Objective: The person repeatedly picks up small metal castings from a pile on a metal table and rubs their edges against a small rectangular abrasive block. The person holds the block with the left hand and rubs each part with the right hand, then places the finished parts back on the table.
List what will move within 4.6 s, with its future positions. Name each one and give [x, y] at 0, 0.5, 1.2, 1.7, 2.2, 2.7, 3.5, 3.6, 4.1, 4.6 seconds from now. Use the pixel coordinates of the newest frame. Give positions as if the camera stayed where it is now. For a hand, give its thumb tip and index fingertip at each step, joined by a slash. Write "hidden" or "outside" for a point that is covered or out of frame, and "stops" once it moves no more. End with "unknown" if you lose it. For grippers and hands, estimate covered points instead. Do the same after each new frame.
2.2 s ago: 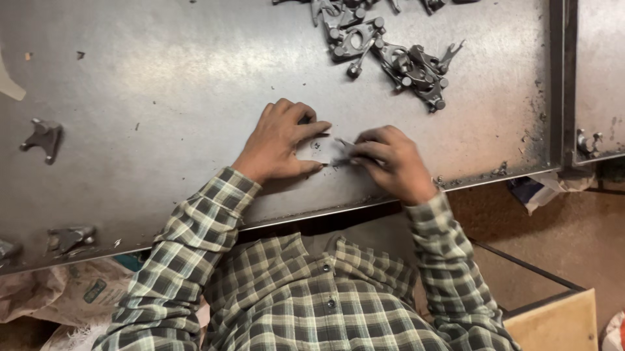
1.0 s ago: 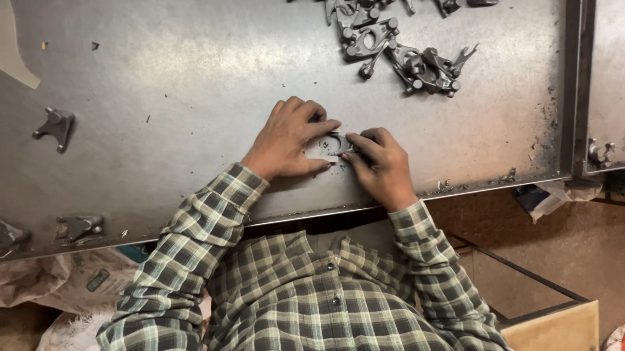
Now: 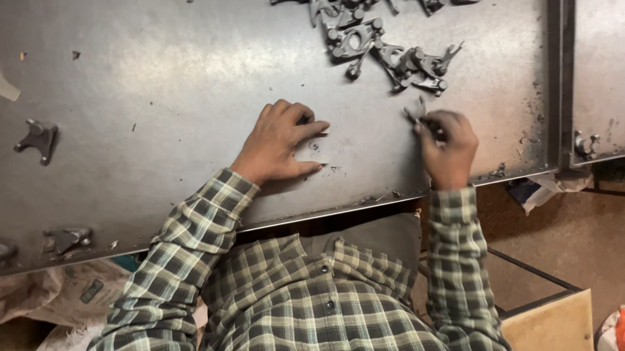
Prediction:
forked metal casting: [422, 118] [337, 149] [336, 153] [344, 159] [373, 153] [357, 156] [338, 154] [357, 157] [353, 137] [370, 151]
left hand: [318, 170]/[324, 128] [318, 171]/[324, 128] [316, 173]/[325, 130] [318, 174]/[324, 130] [319, 172]/[326, 130] [319, 173]/[325, 130] [321, 170]/[328, 130] [322, 172]/[329, 131] [324, 169]/[329, 125] outside
right hand: [416, 124]/[424, 114] [345, 158]/[342, 147] [339, 158]/[335, 144] [355, 156]/[353, 148] [370, 155]/[377, 133] [357, 162]/[364, 142] [343, 156]/[346, 138] [355, 152]/[360, 135] [331, 118]/[343, 104] [356, 131]/[363, 121]

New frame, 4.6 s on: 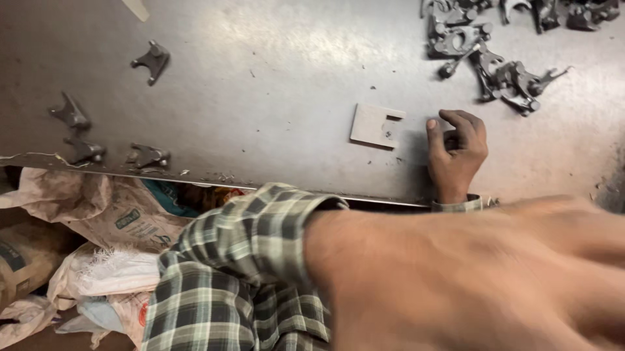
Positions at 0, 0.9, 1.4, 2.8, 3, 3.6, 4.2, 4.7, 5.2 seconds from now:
forked metal casting: [451, 139] [457, 145] [473, 138] [412, 143] [415, 144] hidden hidden hidden hidden
forked metal casting: [508, 74] [508, 74] [508, 74] [508, 74] [508, 74] [495, 69] [426, 135] [395, 136] hidden
left hand: outside/[587, 345] outside outside/[562, 308] [383, 157]/[398, 114] [381, 156]/[394, 115] [380, 154]/[395, 113] [381, 152]/[394, 111] [383, 153]/[396, 111] [378, 150]/[392, 110]
right hand: [434, 121]/[443, 114] [434, 126]/[448, 114] [451, 116]/[473, 106] [411, 150]/[418, 135] [420, 154]/[427, 139] [505, 61]/[521, 51] [429, 147]/[445, 125] [411, 149]/[419, 133] [529, 119]/[554, 110]

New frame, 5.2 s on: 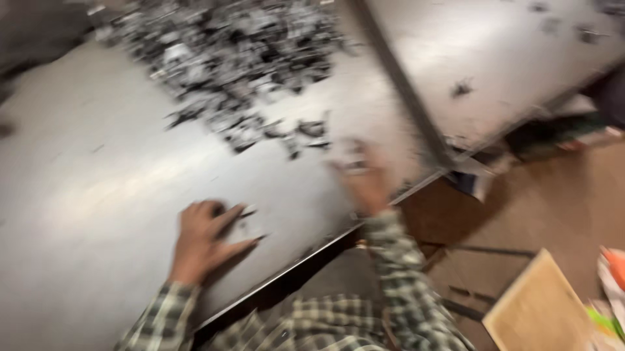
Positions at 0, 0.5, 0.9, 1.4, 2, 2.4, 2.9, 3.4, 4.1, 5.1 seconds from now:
forked metal casting: [275, 129] [302, 185] [273, 218] hidden hidden hidden hidden hidden hidden hidden
forked metal casting: [318, 145] [318, 145] [318, 145] [318, 145] [298, 189] [267, 215] hidden hidden hidden hidden
forked metal casting: [310, 128] [310, 128] [310, 128] [310, 128] [310, 128] [310, 128] [310, 128] [309, 191] [282, 211] hidden
right hand: [327, 158]/[338, 143] [292, 193]/[295, 173] [276, 224]/[270, 210] [379, 157]/[411, 129] [300, 194]/[302, 175] [275, 221]/[275, 204] [319, 134]/[326, 113] [299, 199]/[301, 184] [286, 216]/[283, 201] [310, 120]/[321, 113]

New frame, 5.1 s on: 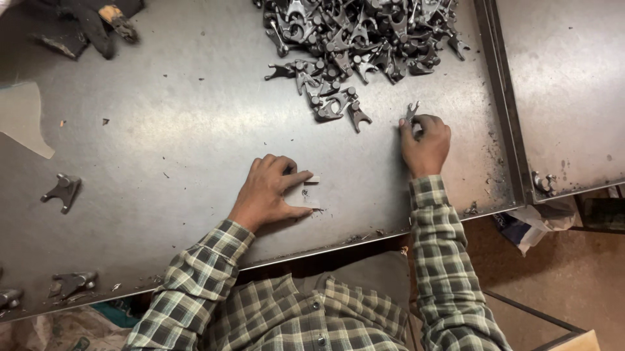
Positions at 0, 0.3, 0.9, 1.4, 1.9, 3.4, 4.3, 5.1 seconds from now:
forked metal casting: [412, 118] [375, 174] [333, 194] [427, 187] hidden hidden hidden hidden
forked metal casting: [358, 117] [358, 117] [358, 117] [358, 117] [358, 117] [326, 194] hidden hidden
forked metal casting: hidden hidden hidden hidden hidden [363, 160] [360, 164] [322, 192]
right hand: [399, 114]/[413, 110] [369, 174]/[377, 159] [335, 199]/[336, 183] [417, 187]/[419, 172] [259, 78]/[275, 33] [330, 200]/[332, 183] [358, 170]/[355, 157] [327, 199]/[328, 184]

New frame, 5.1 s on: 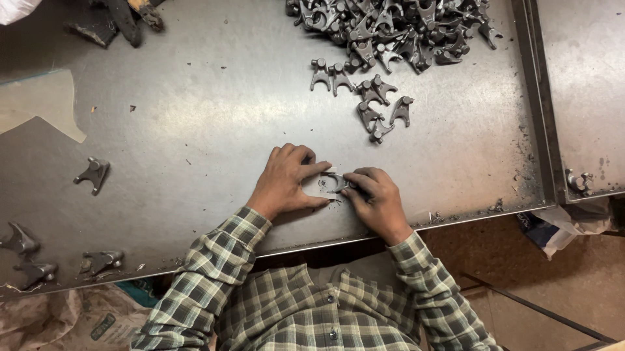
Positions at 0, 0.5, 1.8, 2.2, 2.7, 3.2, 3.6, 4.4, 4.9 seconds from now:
forked metal casting: [380, 131] [380, 131] [355, 190] hidden hidden hidden hidden hidden hidden
forked metal casting: [368, 115] [368, 115] [368, 115] [368, 115] [370, 159] [346, 181] [379, 186] hidden hidden
forked metal casting: [401, 110] [401, 110] [401, 110] [401, 110] [401, 110] [401, 110] [401, 110] [401, 145] [340, 181]
right hand: [345, 191]/[347, 176] [424, 147]/[445, 134] [371, 199]/[365, 189] [432, 137]/[415, 120] [372, 165]/[370, 148] [355, 188]/[353, 170] [388, 190]/[384, 177] [395, 149]/[399, 132] [345, 190]/[345, 174]

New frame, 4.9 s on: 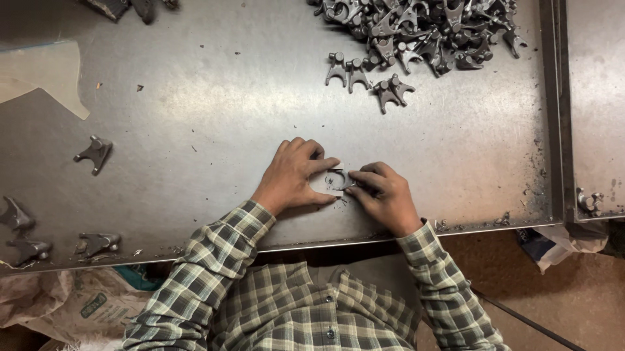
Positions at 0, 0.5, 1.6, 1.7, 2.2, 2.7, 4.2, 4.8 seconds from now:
forked metal casting: [387, 96] [387, 96] [365, 181] [354, 182] [571, 144] hidden hidden hidden
forked metal casting: [400, 89] [400, 89] [400, 89] [400, 89] [400, 89] [403, 106] hidden hidden
forked metal casting: [357, 75] [357, 75] [357, 75] [357, 75] [357, 75] [357, 75] [358, 74] [373, 179]
right hand: [351, 191]/[353, 175] [509, 154]/[548, 140] [370, 188]/[374, 172] [361, 191]/[363, 174] [496, 154]/[513, 143] [406, 103]/[390, 90] [373, 75]/[340, 54] [376, 189]/[377, 170]

